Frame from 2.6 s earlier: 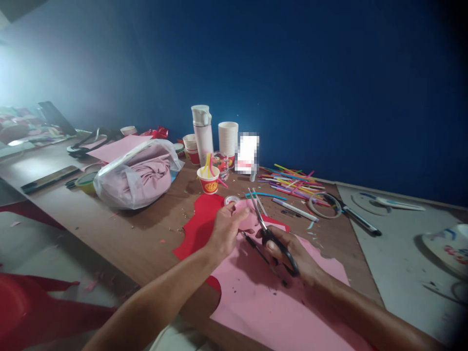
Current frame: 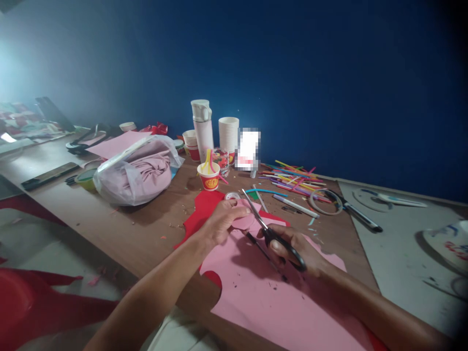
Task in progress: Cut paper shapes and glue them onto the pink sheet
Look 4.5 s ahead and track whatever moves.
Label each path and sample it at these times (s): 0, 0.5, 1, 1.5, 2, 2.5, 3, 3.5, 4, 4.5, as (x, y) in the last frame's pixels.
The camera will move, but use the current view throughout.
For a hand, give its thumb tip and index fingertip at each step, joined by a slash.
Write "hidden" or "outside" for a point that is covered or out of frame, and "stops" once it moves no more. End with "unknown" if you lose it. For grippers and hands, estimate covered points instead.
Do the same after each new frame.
left hand: (253, 211)/(252, 212) (252, 212)/(250, 214) (252, 215)/(250, 216) (254, 211)/(250, 214) (252, 212)/(248, 218) (252, 214)/(248, 218) (252, 216)/(250, 216) (250, 217)/(248, 216) (251, 221)/(249, 219) (252, 221)/(249, 219)
right hand: (266, 242)/(269, 251) (266, 242)/(262, 243) stops

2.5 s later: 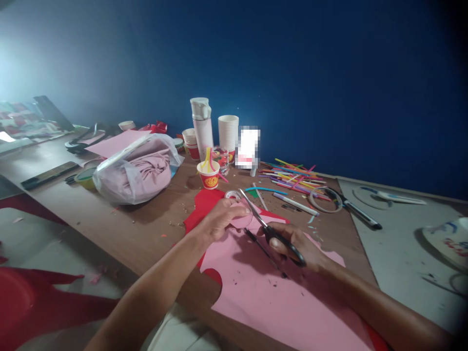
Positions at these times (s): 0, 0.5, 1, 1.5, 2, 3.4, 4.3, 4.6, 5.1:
black-handled scissors: (267, 229) (266, 230) (267, 230) (265, 231) (266, 231) (266, 231) (266, 231) (266, 229) (272, 218)
right hand: (266, 240)/(262, 240) (267, 242)/(261, 241) (267, 243)/(261, 243) (266, 244)/(261, 242) (266, 243)/(261, 242) (267, 243)/(264, 245) (267, 243)/(267, 246) (265, 240)/(266, 245) (270, 227)/(266, 227)

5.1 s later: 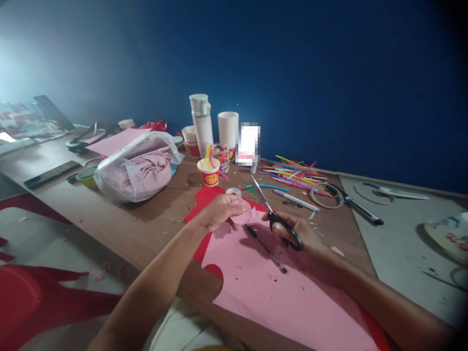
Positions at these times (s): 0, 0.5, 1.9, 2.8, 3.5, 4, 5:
black-handled scissors: (272, 214) (271, 216) (271, 217) (271, 216) (270, 217) (270, 218) (266, 224)
small pink paper circle: (241, 212) (243, 209) (241, 198) stops
left hand: (250, 209)/(248, 211) (247, 205)/(252, 210) (244, 195)/(247, 199) (235, 191)/(246, 194) (234, 193)/(243, 194) (238, 190)/(244, 197) (247, 194)/(244, 195)
right hand: (270, 222)/(266, 223) (268, 222)/(265, 222) (269, 225)/(265, 222) (268, 226)/(263, 219) (268, 225)/(262, 223) (267, 228)/(262, 224) (265, 235)/(257, 230)

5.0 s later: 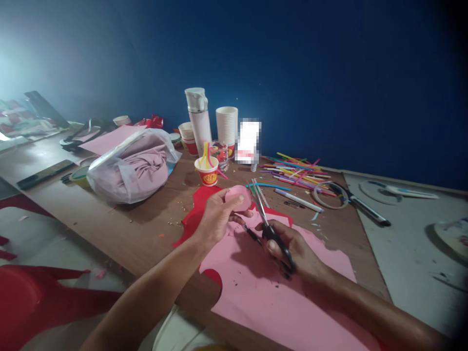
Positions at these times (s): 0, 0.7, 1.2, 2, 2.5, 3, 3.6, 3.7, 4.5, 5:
small pink paper circle: (238, 198) (240, 201) (245, 205) (248, 208) (248, 208) (248, 207) (247, 208) (247, 208) (245, 207) (243, 206)
left hand: (246, 196)/(244, 197) (246, 197)/(244, 200) (252, 201)/(252, 205) (254, 204)/(254, 206) (255, 205)/(254, 206) (254, 205)/(254, 207) (254, 204)/(253, 206) stops

